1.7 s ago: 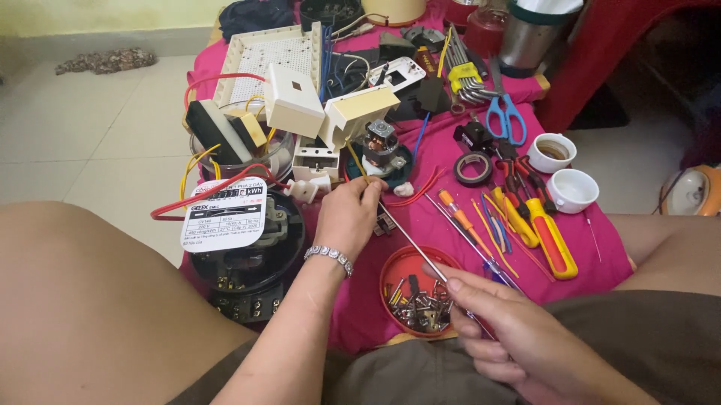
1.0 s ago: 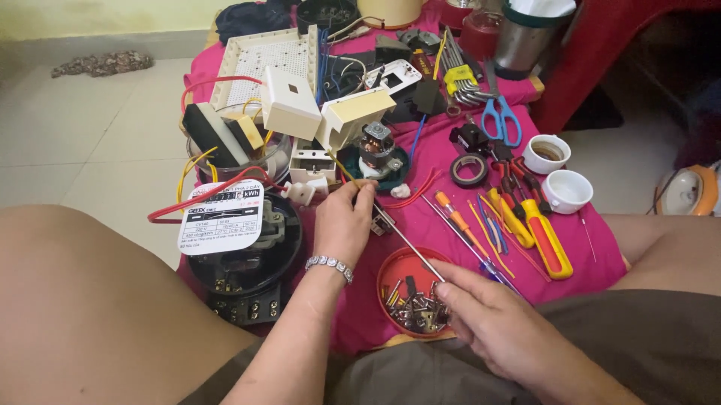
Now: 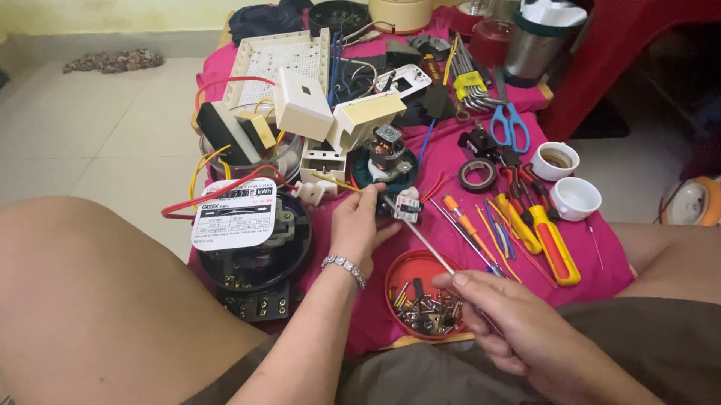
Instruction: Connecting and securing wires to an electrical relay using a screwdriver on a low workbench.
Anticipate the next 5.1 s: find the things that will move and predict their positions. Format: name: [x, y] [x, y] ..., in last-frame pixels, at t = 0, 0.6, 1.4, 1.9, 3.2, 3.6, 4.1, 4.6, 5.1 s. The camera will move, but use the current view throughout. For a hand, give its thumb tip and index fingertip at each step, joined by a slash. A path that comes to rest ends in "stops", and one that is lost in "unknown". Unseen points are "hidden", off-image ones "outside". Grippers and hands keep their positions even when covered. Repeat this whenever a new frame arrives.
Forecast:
long red-handled screwdriver: [455, 277] [488, 228] [500, 233] [497, 231] [513, 213] [486, 225] [504, 265] [492, 277] [478, 269]
black relay with white label: [403, 206] [398, 207] [421, 214] [418, 210] [417, 206] [419, 211] [421, 216] [405, 204] [410, 204]
short yellow wire: [338, 182] [336, 198] [443, 174] [439, 175] [440, 177] [437, 176] [442, 174] [392, 156] [417, 152]
short yellow wire: [499, 246] [499, 246] [499, 246] [499, 246] [505, 241] [486, 261] [413, 220] [360, 190] [376, 196]
left hand: [371, 189]/[386, 187] [371, 198]/[378, 203] [417, 207]/[417, 193] [431, 226]/[419, 186] [430, 226]/[437, 212] [450, 246]/[457, 230] [386, 210]/[387, 198] [406, 216]/[397, 202] [413, 223]/[405, 200]
right hand: [465, 277]/[433, 287] [484, 249]/[488, 243] [496, 246]/[507, 245] [493, 246]/[508, 248] [503, 240]/[508, 240] [483, 239]/[472, 240] [524, 271]/[498, 277] [520, 297]/[496, 279] [498, 277]/[475, 265]

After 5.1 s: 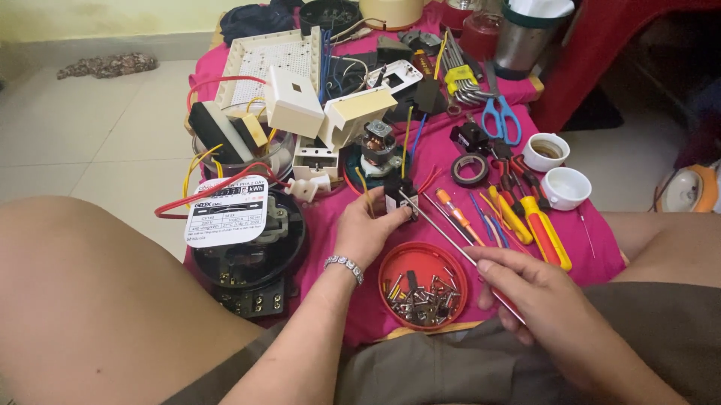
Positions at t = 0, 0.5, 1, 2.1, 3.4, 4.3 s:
long red-handled screwdriver: [467, 259] [475, 261] [462, 265] [465, 273] [469, 272] [462, 276]
short yellow wire: [406, 144] [408, 146] [412, 152] [414, 150] [411, 152] [415, 156]
right hand: [487, 265]/[465, 255] [499, 259]/[470, 255] [481, 276]/[459, 262] [470, 287]/[453, 261] [471, 295]/[458, 268] [465, 302]/[456, 269]

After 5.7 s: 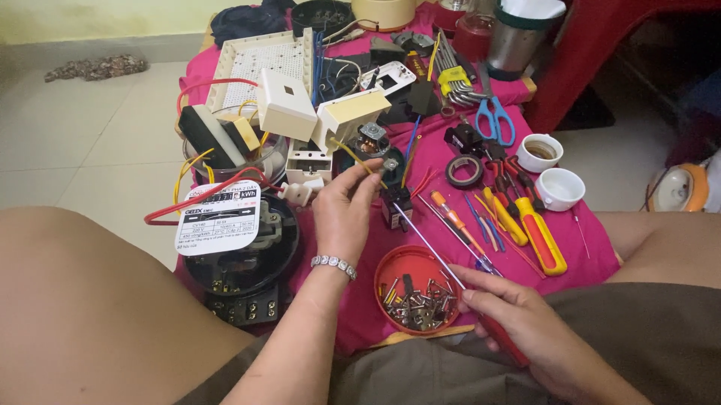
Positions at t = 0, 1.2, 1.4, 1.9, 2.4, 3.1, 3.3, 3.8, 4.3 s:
short yellow wire: [355, 158] [386, 148] [381, 146] [371, 148] [372, 146] [378, 147] [379, 148] [387, 148] [395, 149]
left hand: [375, 181]/[378, 164] [384, 184]/[389, 169] [382, 184]/[388, 166] [380, 186]/[381, 174] [380, 186]/[383, 173] [383, 187]/[385, 173] [383, 187]/[385, 174] [386, 190]/[388, 177] [389, 188]/[389, 177]

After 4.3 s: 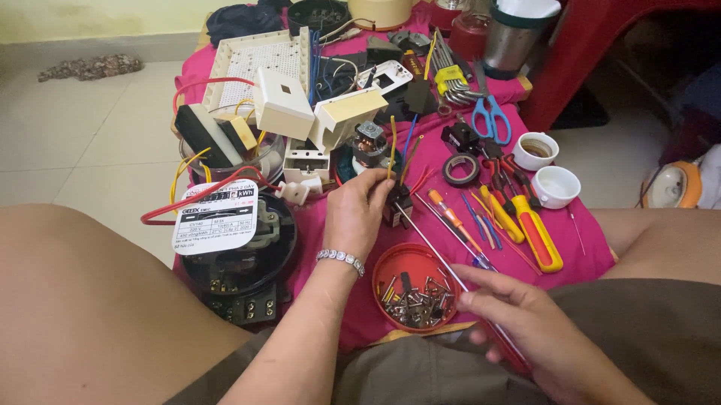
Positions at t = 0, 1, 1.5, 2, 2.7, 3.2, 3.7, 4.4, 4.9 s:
right hand: [469, 300]/[453, 272] [476, 298]/[462, 271] [471, 302]/[470, 298] [468, 297]/[465, 295] [487, 279]/[465, 299] [483, 286]/[456, 284] [482, 283]/[454, 277] [488, 281]/[453, 281] [481, 291]/[468, 279]

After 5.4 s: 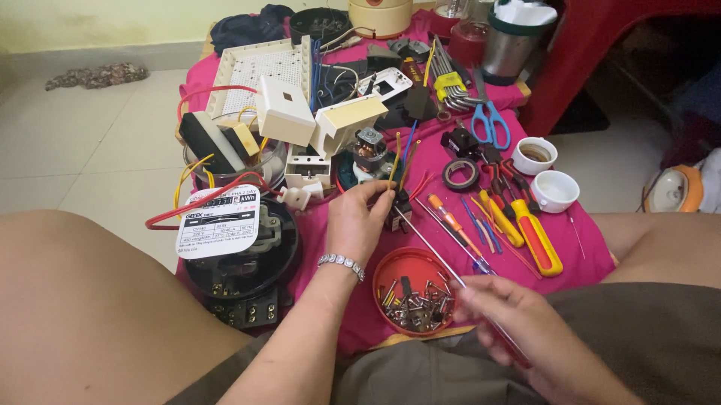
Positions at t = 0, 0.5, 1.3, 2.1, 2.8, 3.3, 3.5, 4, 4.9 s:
long red-handled screwdriver: [462, 285] [467, 285] [457, 286] [447, 283] [450, 289] [445, 288] [444, 288] [446, 288] [440, 286]
short yellow wire: [408, 164] [408, 164] [408, 164] [408, 164] [408, 164] [406, 166] [404, 166] [393, 161] [392, 164]
short yellow wire: [397, 160] [394, 160] [393, 161] [394, 164] [395, 158] [392, 162] [391, 164] [378, 165] [378, 169]
right hand: [472, 292]/[455, 290] [475, 295]/[457, 279] [468, 295]/[449, 278] [455, 287]/[431, 272] [449, 305]/[436, 270] [450, 295]/[430, 275] [450, 293]/[419, 271] [460, 282]/[423, 264] [449, 282]/[412, 268]

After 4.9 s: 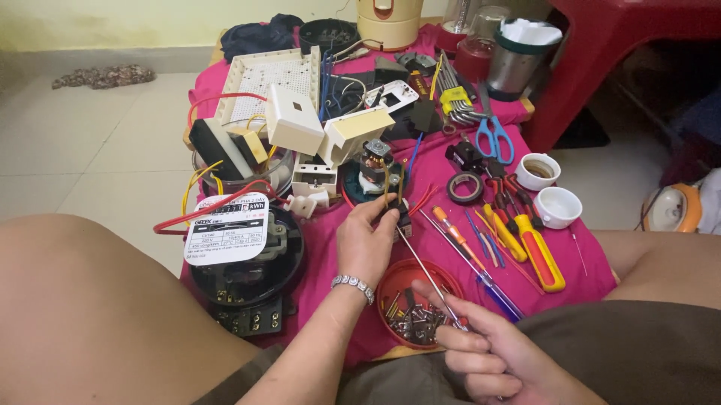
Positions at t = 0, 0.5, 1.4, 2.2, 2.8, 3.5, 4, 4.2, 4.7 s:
long red-handled screwdriver: [446, 304] [491, 248] [440, 252] [438, 243] [436, 237] [482, 276] [461, 286] [461, 285] [457, 294]
black relay with white label: [398, 219] [391, 206] [404, 201] [420, 198] [372, 198] [386, 210] [393, 212] [394, 212] [398, 209]
short yellow wire: [402, 181] [363, 165] [342, 191] [442, 141] [392, 149] [426, 168] [438, 177] [442, 178] [446, 183]
short yellow wire: [386, 183] [348, 167] [336, 203] [452, 146] [406, 155] [427, 183] [441, 188] stops
left hand: [392, 216]/[392, 198] [373, 195]/[366, 184] [376, 192]/[381, 200] [396, 202]/[396, 194] [346, 198]/[358, 199] [362, 205]/[376, 209] [367, 206]/[379, 212] [371, 206]/[378, 211] [378, 209]/[385, 203]
right hand: [455, 300]/[419, 285] [503, 259]/[474, 254] [453, 235]/[446, 221] [405, 204]/[415, 208] [437, 253]/[448, 241] [502, 306]/[489, 285] [468, 302]/[457, 288] [470, 300]/[459, 288] [471, 301]/[444, 289]

